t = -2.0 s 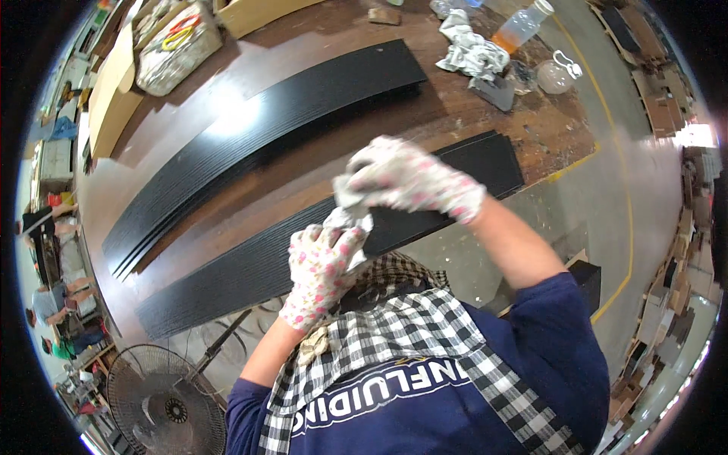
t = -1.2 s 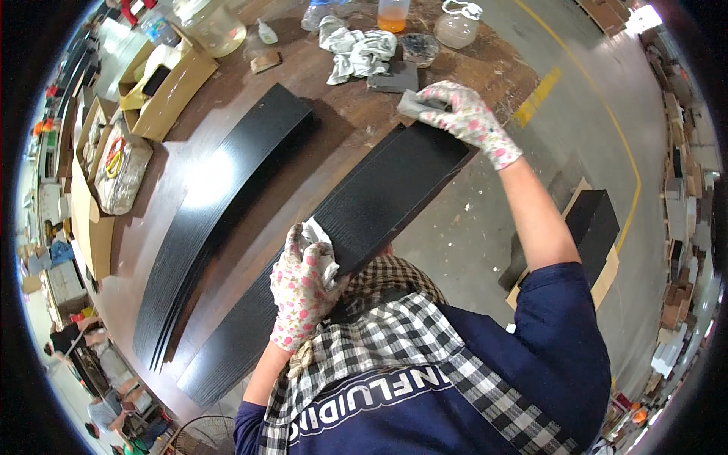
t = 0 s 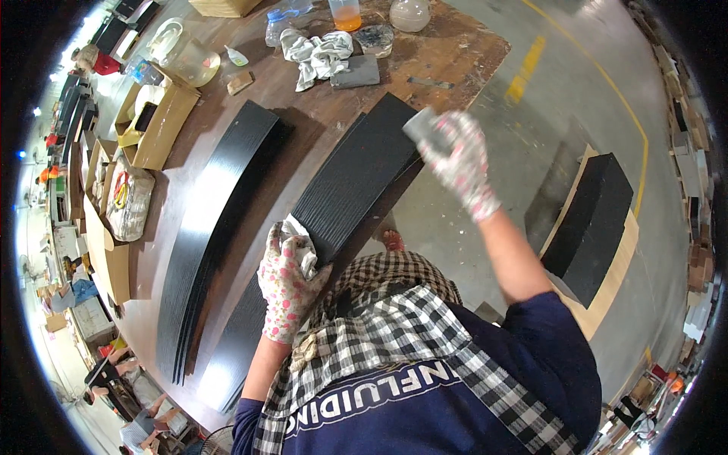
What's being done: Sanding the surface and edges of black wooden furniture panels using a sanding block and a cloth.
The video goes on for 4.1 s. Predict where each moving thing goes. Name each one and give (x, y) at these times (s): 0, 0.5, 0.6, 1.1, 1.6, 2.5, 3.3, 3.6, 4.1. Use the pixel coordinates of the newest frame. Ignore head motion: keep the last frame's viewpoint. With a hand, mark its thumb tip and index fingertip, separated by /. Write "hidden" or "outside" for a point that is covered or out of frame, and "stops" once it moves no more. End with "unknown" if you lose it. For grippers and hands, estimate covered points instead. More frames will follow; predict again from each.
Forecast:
grey sanding block: (422, 127) (431, 119) (387, 161) (306, 276) (269, 331) (255, 359) (253, 375) (241, 385) (258, 352)
white wiping cloth: (299, 241) (303, 238) (300, 238) (217, 325) (223, 334) (286, 391) (282, 396) (280, 395) (257, 407)
long black wooden panel: (315, 227) (312, 231) (309, 228) (295, 265) (279, 284) (261, 313) stops
left hand: (322, 268)/(297, 241) (326, 264)/(303, 236) (318, 263)/(297, 242) (220, 323)/(213, 322) (223, 330)/(217, 328) (291, 390)/(287, 386) (285, 396)/(284, 394) (286, 398)/(281, 392) (258, 401)/(250, 400)
right hand: (424, 144)/(437, 126) (423, 127)/(439, 109) (388, 178)/(399, 156) (317, 293)/(313, 271) (284, 340)/(281, 328) (270, 363)/(255, 357) (265, 380)/(254, 377) (255, 387)/(241, 384) (272, 359)/(258, 352)

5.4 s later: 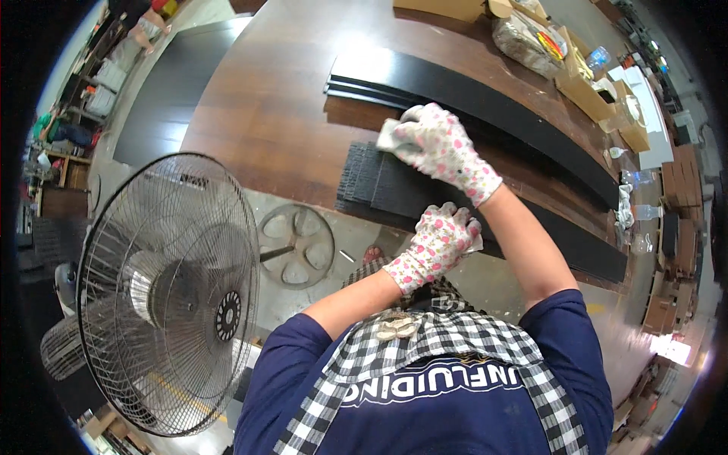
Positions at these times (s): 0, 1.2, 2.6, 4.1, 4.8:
grey sanding block: (390, 135) (558, 249) (633, 252) (594, 267) (620, 255)
white wiping cloth: (473, 239) (520, 216) (304, 133) (612, 233) (543, 212)
long black wooden panel: (500, 218) (542, 233) (543, 240) (595, 255) (591, 247)
left hand: (458, 251)/(467, 228) (523, 218)/(525, 208) (321, 160)/(310, 144) (606, 232)/(616, 229) (528, 252)/(552, 199)
right hand: (399, 152)/(398, 137) (547, 256)/(564, 251) (635, 250)/(632, 248) (594, 278)/(593, 268) (620, 272)/(619, 261)

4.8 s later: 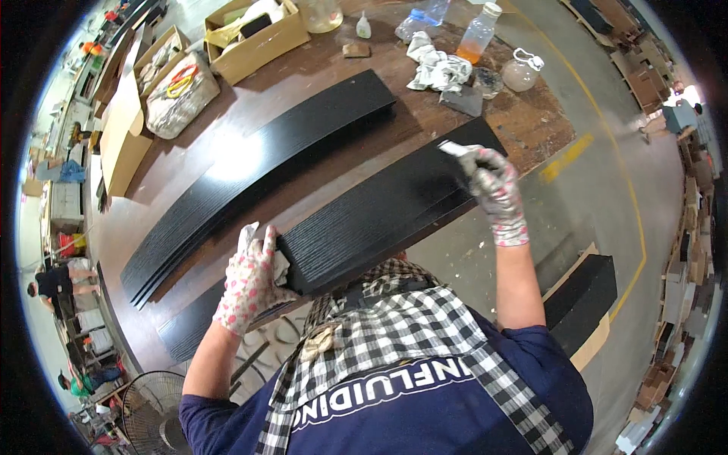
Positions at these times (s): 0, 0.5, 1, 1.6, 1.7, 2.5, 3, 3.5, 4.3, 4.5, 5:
grey sanding block: (456, 151) (472, 126) (423, 160) hidden hidden hidden hidden (397, 156) (182, 338) (169, 318) (167, 306)
white wiping cloth: (266, 253) (282, 254) (299, 275) hidden hidden hidden hidden (118, 306) (248, 248) (263, 242) (273, 281)
long black wooden panel: (336, 237) (330, 241) (320, 251) hidden hidden hidden hidden (305, 271) (236, 291) (243, 276) (235, 291)
left hand: (289, 297)/(266, 229) (282, 298)/(284, 274) (306, 292)/(282, 234) (211, 305)/(145, 273) (208, 313)/(141, 281) (88, 315)/(39, 272) (158, 381)/(74, 357) (157, 333)/(93, 318) (261, 258)/(257, 239) (265, 259)/(267, 243) (272, 291)/(271, 279)
right hand: (477, 175)/(468, 157) (485, 161)/(484, 140) (430, 169)/(431, 152) (424, 167)/(424, 150) (424, 169)/(425, 152) (378, 170)/(376, 159) (413, 190)/(415, 180) (403, 163)/(400, 151) (190, 334)/(179, 333) (175, 317)/(167, 315) (175, 307)/(165, 300)

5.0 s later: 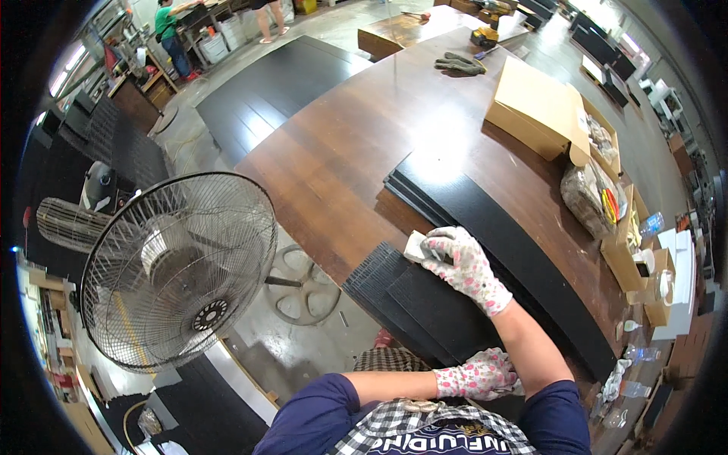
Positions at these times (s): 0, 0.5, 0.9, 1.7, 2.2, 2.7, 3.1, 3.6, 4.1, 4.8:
grey sanding block: (419, 247) (434, 265) (523, 359) (518, 355) (562, 393) (583, 423) (585, 426) outside (549, 437) (560, 438)
white wiping cloth: (514, 387) (497, 403) (488, 406) (478, 393) (498, 403) (517, 424) (523, 414) (524, 414) (529, 418) (522, 367)
long black wooden panel: (472, 341) (469, 350) (475, 351) (496, 368) (516, 386) (531, 401) (539, 401) (539, 406) (543, 406) (528, 398)
left hand: (505, 390)/(508, 380) (478, 408)/(484, 397) (478, 404)/(477, 395) (467, 388)/(469, 384) (490, 401)/(492, 391) (512, 425)/(524, 407) (512, 426)/(536, 398) (513, 424)/(539, 397) (522, 425)/(545, 398) (523, 366)/(536, 347)
right hand: (426, 266)/(428, 245) (438, 283)/(446, 264) (519, 375)/(528, 363) (509, 368)/(520, 363) (558, 395)/(559, 398) (583, 424)/(581, 422) (587, 425)/(581, 429) outside (538, 443)/(549, 443) (552, 439)/(560, 443)

